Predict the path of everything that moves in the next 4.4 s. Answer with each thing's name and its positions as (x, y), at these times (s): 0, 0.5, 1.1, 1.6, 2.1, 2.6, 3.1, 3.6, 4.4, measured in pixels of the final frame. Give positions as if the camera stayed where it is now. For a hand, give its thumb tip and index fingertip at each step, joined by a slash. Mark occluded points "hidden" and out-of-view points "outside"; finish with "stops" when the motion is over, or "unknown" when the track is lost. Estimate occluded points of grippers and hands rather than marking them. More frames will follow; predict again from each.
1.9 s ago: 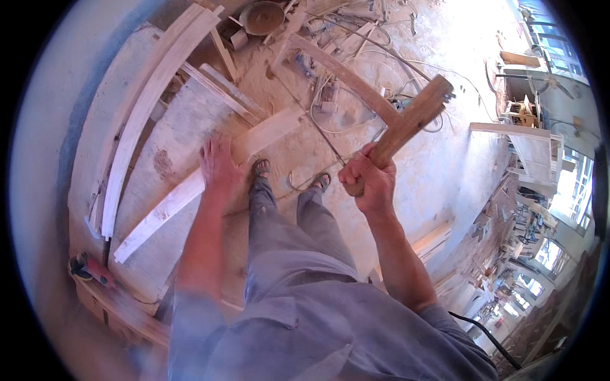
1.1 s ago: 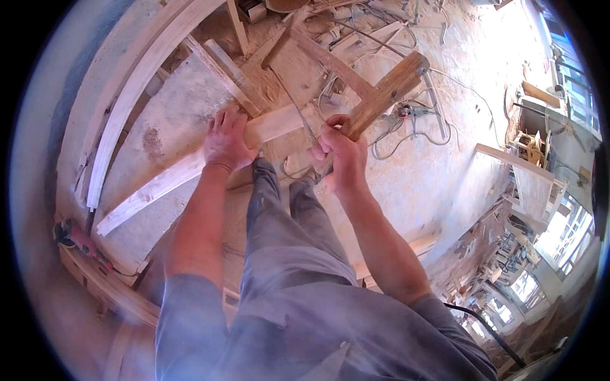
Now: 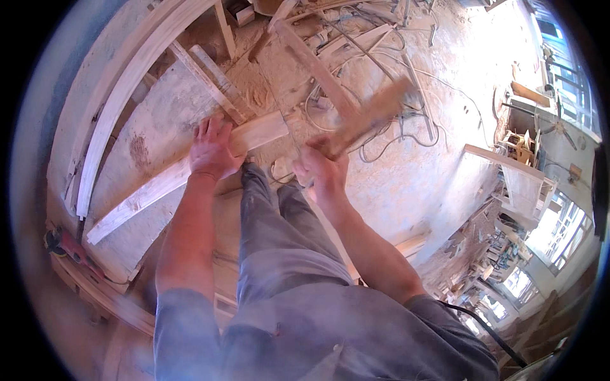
wooden frame saw: (315, 69) (368, 109) (358, 109) (358, 111) (377, 147) (383, 106) (387, 106) (387, 112) (353, 94)
pale mortised wooden plank: (186, 169) (181, 165) (163, 149) (184, 142) (178, 147) (171, 151) stops
left hand: (241, 151)/(231, 125) (239, 153)/(229, 121) (219, 140)/(213, 115) (249, 133)/(245, 105) (455, 260)/(464, 232) (419, 274)/(405, 272) (416, 199)/(426, 223) (420, 228)/(419, 208) (272, 36)/(263, 24)
right hand: (308, 153)/(315, 149) (343, 204)/(351, 198) (328, 193)/(334, 186) (325, 183)/(328, 179) (332, 182)/(333, 182) (317, 174)/(321, 173) (327, 184)/(329, 182) (328, 180)/(331, 177) (325, 182)/(332, 175)

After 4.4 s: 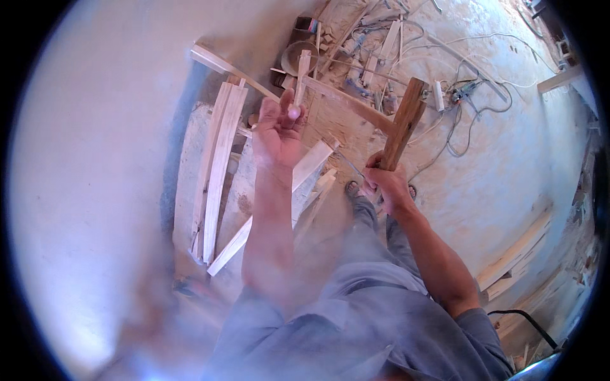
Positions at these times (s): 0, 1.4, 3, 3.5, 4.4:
wooden frame saw: (349, 102) (344, 106) (355, 113) (350, 112) (340, 106)
left hand: (268, 103)/(270, 95) (320, 170)/(303, 159) (319, 173)/(302, 164) stops
right hand: (366, 176)/(371, 169) (361, 184)/(368, 177) (363, 195)/(370, 192) (376, 183)/(379, 187) (355, 172)/(353, 166)

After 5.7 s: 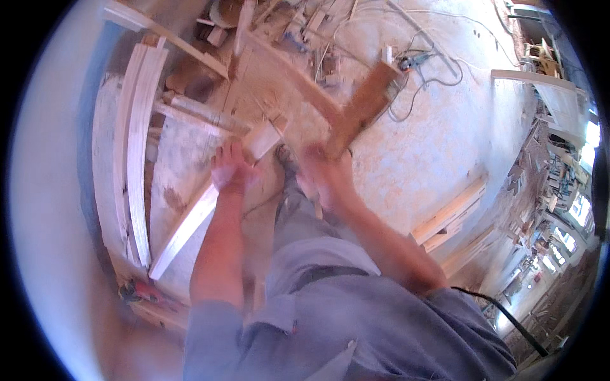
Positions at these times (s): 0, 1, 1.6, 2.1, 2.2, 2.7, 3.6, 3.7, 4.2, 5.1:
wooden frame saw: (295, 76) (287, 64) (342, 75) (331, 86) (357, 89) (432, 168) (441, 188) (447, 187) (408, 169) (391, 151)
pale mortised wooden plank: (210, 193) (208, 197) (208, 197) (207, 193) (213, 186) (218, 199) (178, 215) (192, 209) (208, 233) (215, 214)
left hand: (258, 165)/(240, 149) (259, 161)/(241, 146) (257, 158)/(239, 145) (186, 204)/(171, 217) (171, 226)/(176, 236) (181, 248)/(184, 239) (191, 202)/(171, 203) (202, 192)/(186, 190) (223, 228)/(209, 220) (193, 267)/(193, 261)
right hand: (305, 168)/(311, 166) (277, 127)/(280, 121) (327, 156)/(330, 150) (334, 180)/(341, 171) (369, 178)/(376, 173) (432, 207)/(436, 208) (459, 203)/(462, 212) (464, 203)/(467, 212) (436, 181)/(441, 192) (420, 162)/(431, 174)

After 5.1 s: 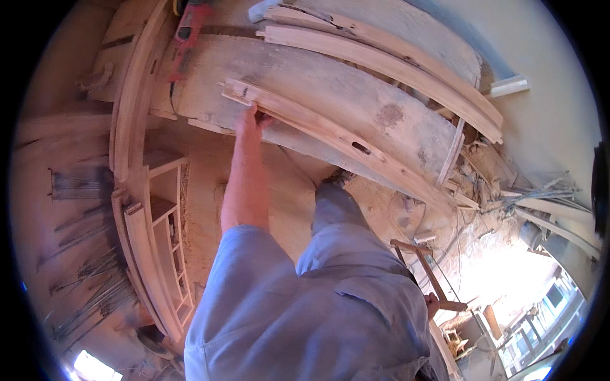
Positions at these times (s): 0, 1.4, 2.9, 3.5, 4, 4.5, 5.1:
wooden frame saw: (431, 276) (482, 253) (472, 245) (481, 243) (479, 235) (481, 227) (479, 222)
pale mortised wooden plank: (345, 141) (386, 165) (400, 163) (381, 149) (378, 146) (405, 169) (405, 169)
left hand: (254, 101)/(260, 99) (400, 188)/(413, 171) (415, 192)/(423, 173) (421, 200)/(431, 187) stops
right hand: (432, 294)/(431, 302) (444, 280)/(446, 281) (434, 270)/(436, 270) (448, 277)/(452, 276) (448, 259)/(449, 259) (450, 243)/(452, 245) (445, 241)/(447, 243)

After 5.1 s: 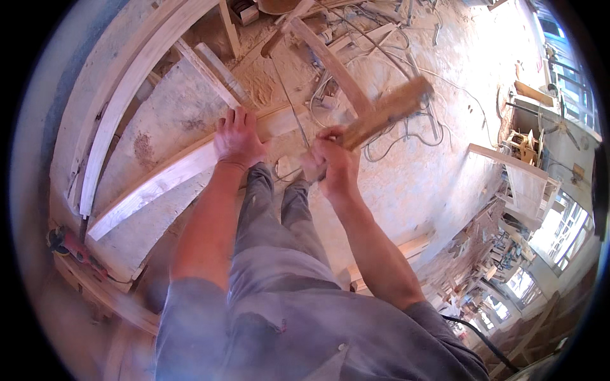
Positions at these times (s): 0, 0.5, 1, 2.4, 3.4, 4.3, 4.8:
wooden frame saw: (334, 67) (333, 64) (372, 109) (346, 120) (352, 138) (348, 126) (333, 60)
right hand: (316, 148)/(323, 144) (320, 147)/(324, 142) (350, 207)/(355, 200) (326, 218)/(333, 215) (334, 238)/(344, 238) (323, 218)/(330, 217) (309, 120)/(311, 115)

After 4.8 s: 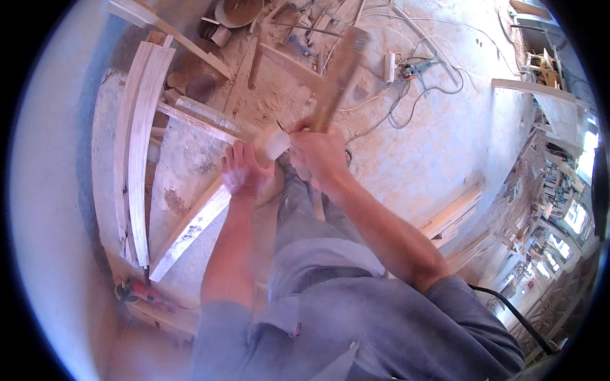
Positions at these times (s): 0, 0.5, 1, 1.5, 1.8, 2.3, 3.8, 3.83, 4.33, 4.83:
wooden frame saw: (295, 67) (367, 88) (412, 206) (404, 211) (398, 220) hidden (343, 280) (340, 280) (350, 262) (355, 218)
pale mortised wooden plank: (215, 198) (216, 201) (204, 213) (230, 254) (259, 296) (208, 329) (165, 323) stops
pale wooden plank: (139, 145) (139, 145) (139, 145) (139, 145) (139, 145) (139, 145) (139, 145) (139, 145) (139, 145) (158, 149)
left hand: (270, 162)/(252, 148) (271, 162)/(253, 147) (220, 197)/(206, 178) (249, 253)/(229, 228) (261, 298)/(248, 281) (212, 332)/(211, 323) (190, 297)/(173, 295) (191, 292)/(173, 289) (160, 190)/(138, 177) (155, 163)/(134, 153)
right hand: (296, 137)/(297, 130) (359, 166)/(363, 158) (415, 229)/(416, 234) (415, 234)/(415, 236) (404, 236)/(404, 239) (389, 233)/(387, 241) (343, 290)/(344, 289) (342, 292)/(343, 291) (355, 282)/(356, 281) (363, 255)/(367, 251)

